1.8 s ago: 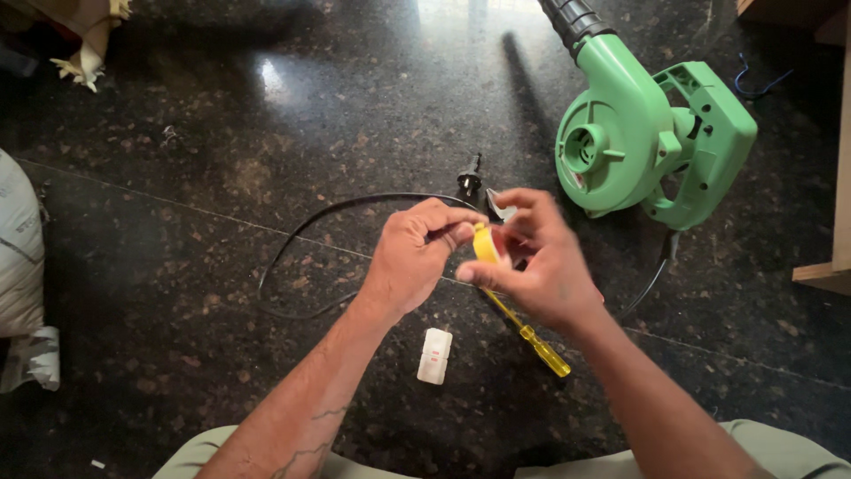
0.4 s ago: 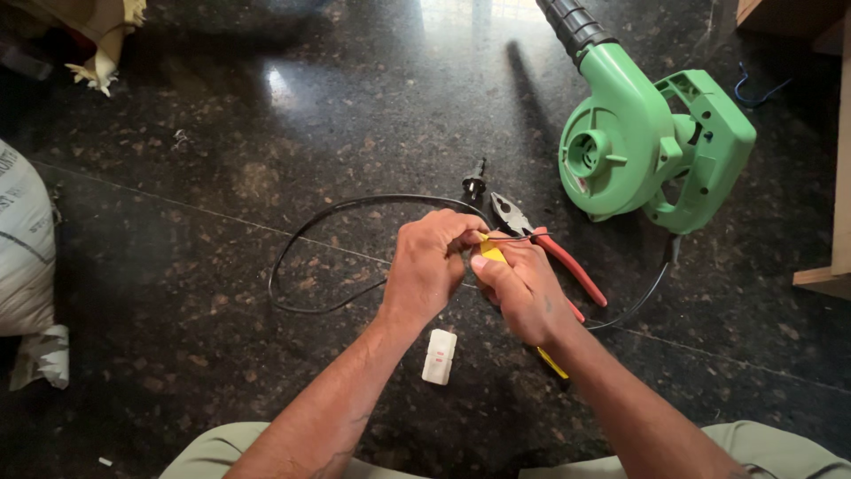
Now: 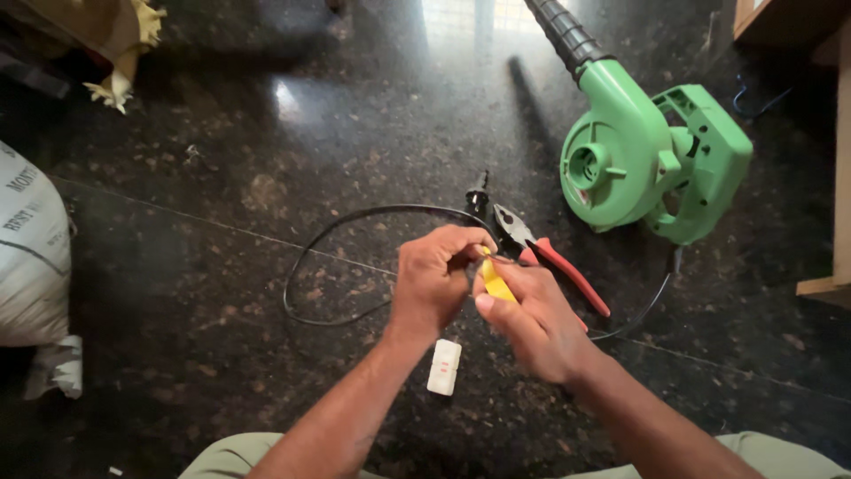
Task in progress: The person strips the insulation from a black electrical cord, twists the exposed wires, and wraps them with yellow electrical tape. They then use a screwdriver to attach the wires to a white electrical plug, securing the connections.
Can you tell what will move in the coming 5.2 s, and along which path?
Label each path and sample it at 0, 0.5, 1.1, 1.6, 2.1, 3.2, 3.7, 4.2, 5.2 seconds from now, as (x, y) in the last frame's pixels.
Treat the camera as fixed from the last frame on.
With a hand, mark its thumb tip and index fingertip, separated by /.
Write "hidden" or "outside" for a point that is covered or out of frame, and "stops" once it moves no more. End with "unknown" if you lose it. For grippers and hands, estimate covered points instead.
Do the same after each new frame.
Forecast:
yellow electrical tape roll: (499, 286) (475, 289) (452, 292) stops
black electrical cord: (364, 212) (339, 244) (355, 230) (357, 192) (358, 191) (351, 183) (351, 194) (347, 191) (335, 191)
red-handled pliers: (537, 250) (537, 250) (537, 250) (537, 250) (537, 250) (526, 248) (535, 245) (497, 258) (498, 258)
left hand: (479, 258)/(484, 244) (426, 205)/(435, 207) (473, 234)/(490, 226) (451, 252)/(486, 235) (469, 247)/(482, 231) (465, 238)/(463, 242) (460, 220)/(461, 229) (438, 194)/(458, 209) (441, 206)/(450, 211)
right hand: (484, 301)/(487, 307) (454, 368)/(463, 343) (495, 252)/(500, 221) (498, 249)/(492, 258) (562, 209)/(544, 200) (519, 262)/(529, 240) (532, 258)/(546, 262) (495, 295)/(486, 300) (502, 295)/(490, 289)

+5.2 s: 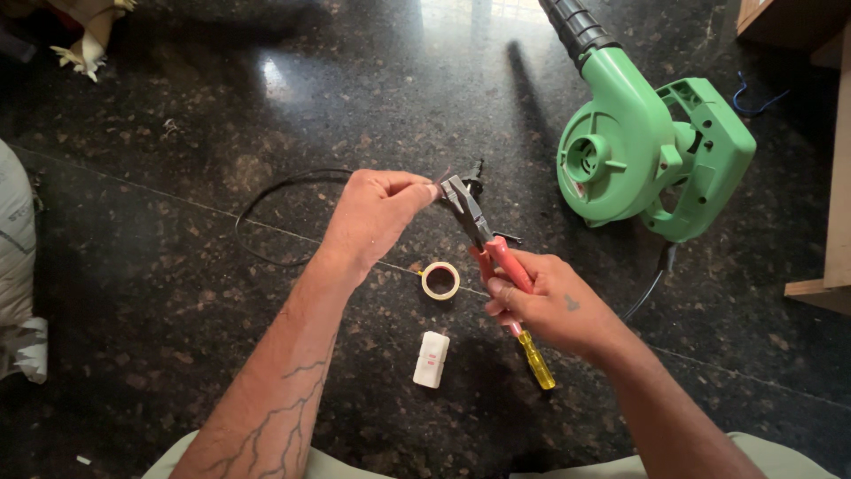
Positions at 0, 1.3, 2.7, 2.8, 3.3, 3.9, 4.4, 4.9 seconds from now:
black electrical cord: (323, 172) (332, 169) (336, 167) (337, 168) (340, 167) stops
left hand: (432, 191)/(441, 198) (443, 209)/(451, 214) (444, 213)/(453, 219) (444, 213)/(452, 219) (443, 204)/(457, 208) (450, 204)/(460, 229) (451, 216)/(437, 242) (473, 232)/(453, 239)
right hand: (491, 285)/(479, 278) (491, 277)/(479, 271) (479, 277)/(466, 270) (478, 274)/(465, 269) (488, 256)/(470, 265) (483, 276)/(474, 274) (491, 273)/(489, 258) (493, 270)/(503, 264)

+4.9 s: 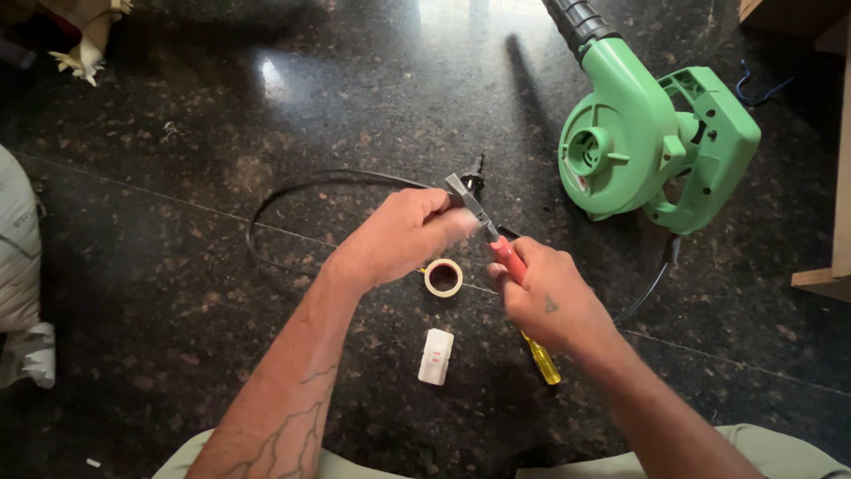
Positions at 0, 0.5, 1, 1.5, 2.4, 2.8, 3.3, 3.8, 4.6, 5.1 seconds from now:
red-handled pliers: (499, 243) (500, 237) (519, 239) (526, 239) (535, 231) (528, 229) (528, 222) stops
white electrical plug: (435, 357) (435, 357) (435, 357) (435, 357) (435, 357) (435, 357) (435, 357) (454, 319) (456, 228) (431, 217)
left hand: (472, 229)/(452, 236) (478, 220)/(434, 230) (440, 191)/(407, 210) (449, 178)/(458, 191) (447, 186)/(441, 186) (430, 236)/(430, 228) (447, 232)/(433, 231) (453, 241)/(436, 222) (464, 225)/(471, 224) (437, 230)/(428, 198)
right hand: (493, 267)/(503, 260) (502, 266)/(501, 283) (513, 245)/(495, 271) (514, 262)/(509, 258) (523, 278)/(561, 219) (524, 277)/(553, 221) (476, 302)/(494, 256) (446, 345)/(454, 293) (473, 252)/(467, 240) (509, 317)/(527, 298)

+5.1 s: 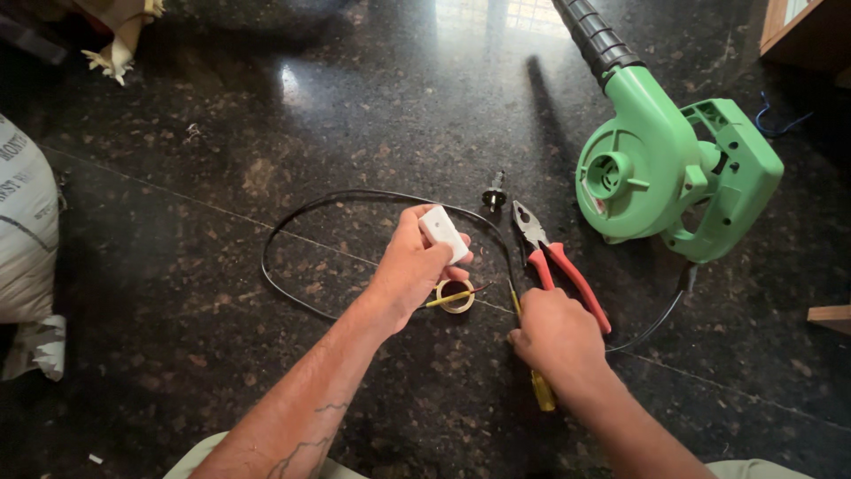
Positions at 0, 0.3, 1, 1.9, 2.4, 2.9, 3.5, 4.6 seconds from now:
yellow screwdriver: (536, 373) (518, 317) (508, 256) (503, 261) (511, 258) (514, 261) (510, 275) (511, 252)
white electrical plug: (444, 234) (454, 234) (465, 230) (467, 237) (472, 238) (472, 241) (461, 221) (469, 229)
left hand: (449, 247)/(442, 213) (460, 247)/(453, 213) (467, 245)/(471, 233) (474, 260)/(484, 258) (469, 253)/(482, 249) (464, 258)/(476, 248) (453, 238)/(470, 226) (466, 239)/(480, 234)
right hand: (516, 339)/(535, 320) (516, 325)/(530, 322) (504, 264)/(497, 262) (497, 275)/(505, 284) (497, 268)/(511, 287) (497, 272)/(515, 290) (501, 281)/(516, 298) (511, 265)/(516, 275)

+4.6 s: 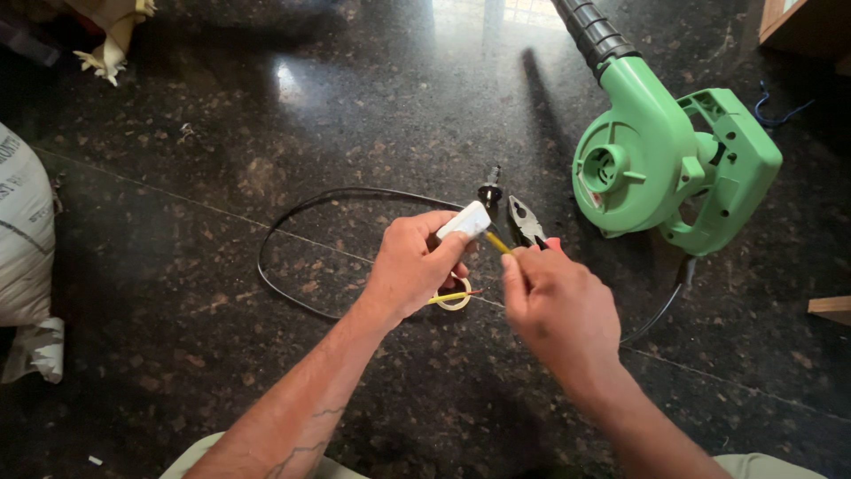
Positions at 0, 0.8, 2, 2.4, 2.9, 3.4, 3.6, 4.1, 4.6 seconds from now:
yellow screwdriver: (501, 246) (502, 247) (503, 242) (499, 244) (522, 234) (498, 238) (502, 238) (491, 247) (499, 237)
white electrical plug: (464, 224) (462, 228) (465, 214) (463, 219) (479, 230) (455, 204) (460, 213) (458, 221) (474, 239)
left hand: (462, 234)/(477, 229) (464, 239)/(475, 246) (464, 232)/(460, 225) (466, 235)/(474, 213) (476, 249)/(485, 220) (468, 222)/(460, 176) (450, 205)/(468, 185) (429, 194)/(468, 183) (449, 212)/(484, 197)
right hand: (508, 260)/(514, 269) (506, 255)/(509, 265) (508, 252)/(507, 254) (505, 254)/(509, 262) (526, 235)/(526, 246) (504, 255)/(495, 235) (508, 251)/(504, 235) (494, 262)/(495, 244) (503, 257)/(508, 239)

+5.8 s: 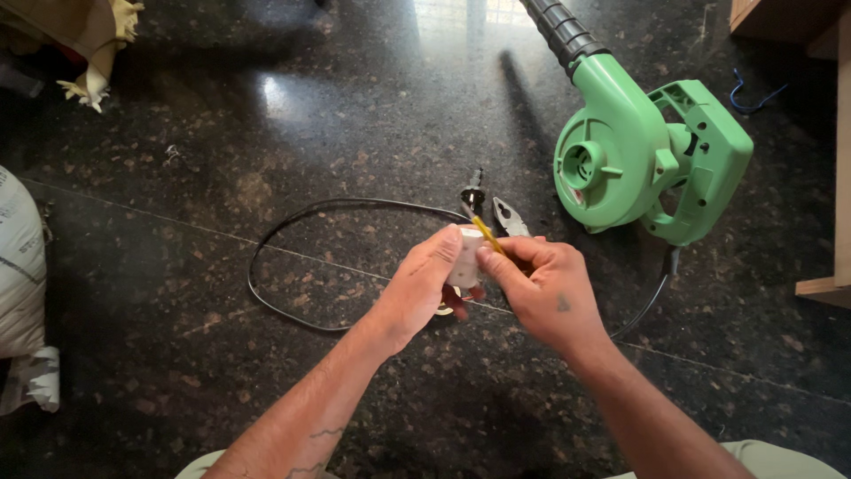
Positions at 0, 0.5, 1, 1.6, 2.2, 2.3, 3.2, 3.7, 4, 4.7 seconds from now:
yellow screwdriver: (495, 243) (506, 235) (528, 264) (534, 247) (559, 228) (569, 221) (510, 244) (521, 243) stops
white electrical plug: (465, 257) (473, 242) (466, 250) (456, 249) (444, 238) (437, 232) (471, 254) (476, 254) (471, 249) (474, 256)
clear plastic wrapping strip: hidden hidden (496, 246) (492, 240) (506, 233) (511, 219) (486, 214) stops
left hand: (448, 231)/(484, 243) (482, 251)/(485, 244) (452, 233)/(475, 236) (470, 232)/(479, 242) (438, 219)/(449, 230) (431, 212)/(442, 226) (469, 260)/(471, 251) (452, 253)/(469, 234) (458, 252)/(452, 248) (461, 257)/(457, 266)
right hand: (485, 256)/(480, 252) (494, 251)/(484, 258) (514, 242)/(495, 259) (515, 237)/(504, 254) (540, 224)/(528, 234) (547, 224)/(540, 242) (488, 254)/(481, 249) (489, 258)/(488, 251) (487, 253)/(487, 247) (484, 262)/(487, 255)

